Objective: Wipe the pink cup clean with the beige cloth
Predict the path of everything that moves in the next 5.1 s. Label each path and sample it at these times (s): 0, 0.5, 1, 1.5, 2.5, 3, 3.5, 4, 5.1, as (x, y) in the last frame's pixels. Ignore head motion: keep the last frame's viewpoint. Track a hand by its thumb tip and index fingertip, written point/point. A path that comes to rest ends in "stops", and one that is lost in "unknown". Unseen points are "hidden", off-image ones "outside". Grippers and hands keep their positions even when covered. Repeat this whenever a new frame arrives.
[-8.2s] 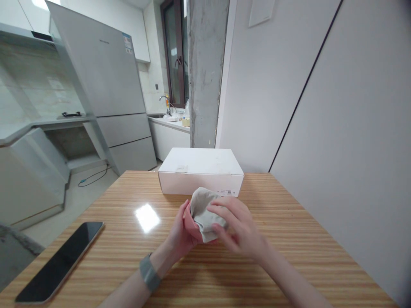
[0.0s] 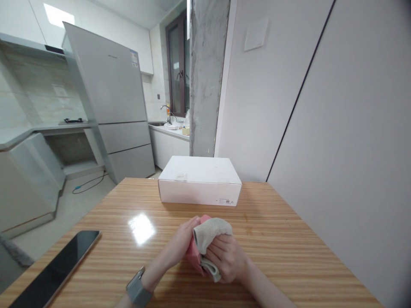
pink faceted cup: (198, 246) (211, 228) (200, 244) (193, 219) (202, 228) (207, 230) (205, 221) (214, 227) (214, 231)
beige cloth: (212, 241) (226, 225) (215, 237) (229, 220) (223, 230) (227, 228) (225, 222) (229, 217) (221, 211)
left hand: (192, 216)/(204, 224) (201, 220)/(213, 212) (197, 214)/(202, 210) (182, 205)/(195, 205) (191, 208)/(206, 210) (203, 224)/(203, 208) (212, 230)/(193, 205) (201, 216)/(203, 210) (202, 217)/(205, 215)
right hand: (205, 267)/(198, 256) (220, 240)/(212, 238) (207, 259)/(201, 251) (240, 209)/(230, 205) (221, 214)/(210, 213) (225, 214)/(215, 208) (227, 213)/(220, 206) (232, 209)/(223, 204) (228, 208)/(221, 206)

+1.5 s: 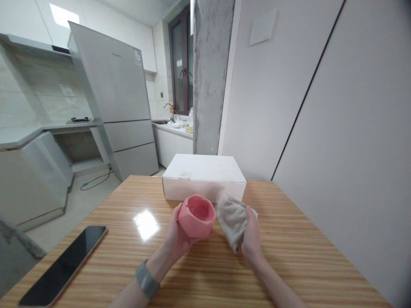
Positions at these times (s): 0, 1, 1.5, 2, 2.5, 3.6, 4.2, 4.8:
pink faceted cup: (197, 217) (206, 227) (211, 228) (208, 219) (218, 226) (218, 230) (214, 233) (219, 239)
beige cloth: (233, 219) (227, 229) (232, 226) (229, 221) (233, 216) (225, 210) (224, 210) (222, 212)
left hand: (186, 203)/(199, 203) (194, 206)/(210, 208) (207, 222)/(207, 207) (216, 229)/(197, 203) (205, 214)/(206, 208) (206, 216)/(209, 213) (206, 223)/(202, 216) (203, 217)/(214, 227)
right hand: (244, 208)/(235, 204) (225, 212)/(213, 211) (230, 213)/(219, 207) (232, 211)/(224, 204) (236, 207)/(228, 203) (232, 207)/(225, 205) (230, 208)/(223, 206) (230, 207)/(221, 207)

